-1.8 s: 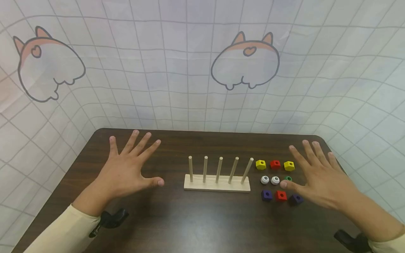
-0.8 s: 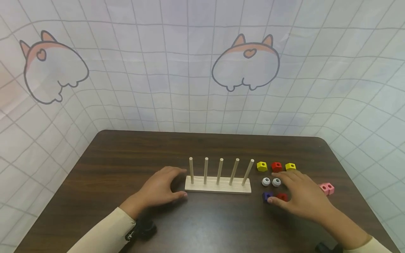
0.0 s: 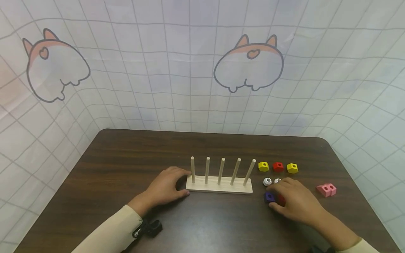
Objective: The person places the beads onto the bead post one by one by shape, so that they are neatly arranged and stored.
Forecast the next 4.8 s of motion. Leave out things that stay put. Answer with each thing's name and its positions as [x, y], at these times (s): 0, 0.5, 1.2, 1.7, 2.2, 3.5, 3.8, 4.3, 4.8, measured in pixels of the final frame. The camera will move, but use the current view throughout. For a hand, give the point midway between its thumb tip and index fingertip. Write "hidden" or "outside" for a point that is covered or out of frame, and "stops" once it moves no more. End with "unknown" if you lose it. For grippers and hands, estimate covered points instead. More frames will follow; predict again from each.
purple cube bead: [270, 197] [269, 194] [270, 175] [269, 165] [261, 161] [233, 160] [228, 160] [219, 161] [210, 160]
right hand: [265, 194] [265, 192] [266, 174] [266, 165] [258, 161] [231, 160] [226, 160] [217, 161] [209, 160]

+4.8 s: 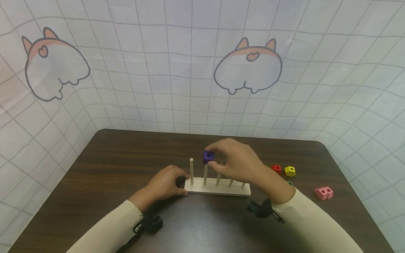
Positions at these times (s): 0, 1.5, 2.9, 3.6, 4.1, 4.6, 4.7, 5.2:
purple cube bead: [209, 157] [191, 159] [191, 175] [191, 181] stops
right hand: [208, 157] [191, 158] [199, 164] [198, 168] [200, 176] [213, 187] [217, 190] [241, 192]

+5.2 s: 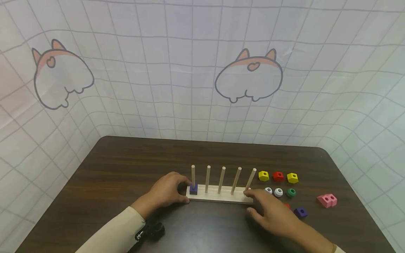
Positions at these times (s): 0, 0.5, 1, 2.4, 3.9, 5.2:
red cube bead: [287, 206] [287, 206] [285, 209] [277, 189] [261, 169] [238, 165]
right hand: [244, 199] [268, 199] [277, 205] [270, 188] [256, 167] [232, 163]

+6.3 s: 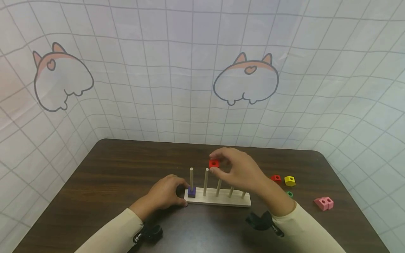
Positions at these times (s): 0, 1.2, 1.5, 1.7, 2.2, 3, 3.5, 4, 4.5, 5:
red cube bead: [214, 164] [194, 164] [192, 165] [192, 165] [191, 171] [192, 186] stops
right hand: [210, 163] [191, 162] [189, 163] [189, 164] [191, 164] [200, 173] [199, 179] [207, 195] [225, 202] [256, 197]

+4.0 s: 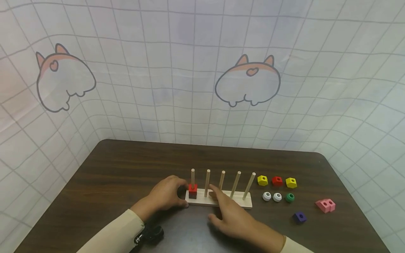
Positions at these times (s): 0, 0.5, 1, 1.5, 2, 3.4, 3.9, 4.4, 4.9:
purple cube bead: [300, 217] [300, 217] [300, 217] [300, 217] [300, 217] [280, 191] [271, 177] [262, 172] [255, 170]
right hand: [208, 196] [226, 203] [258, 199] [280, 201] [291, 211] [276, 190] [268, 177] [260, 171] [252, 169]

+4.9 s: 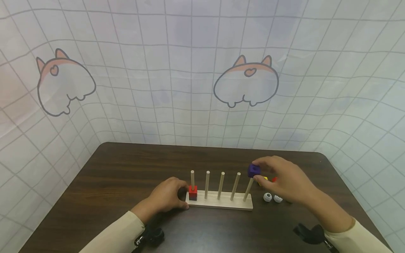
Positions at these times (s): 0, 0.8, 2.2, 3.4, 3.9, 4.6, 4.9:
purple cube bead: [254, 171] [243, 171] [220, 170] [200, 168] [194, 169] [193, 170] [192, 173]
right hand: [252, 170] [242, 170] [219, 169] [200, 168] [194, 169] stops

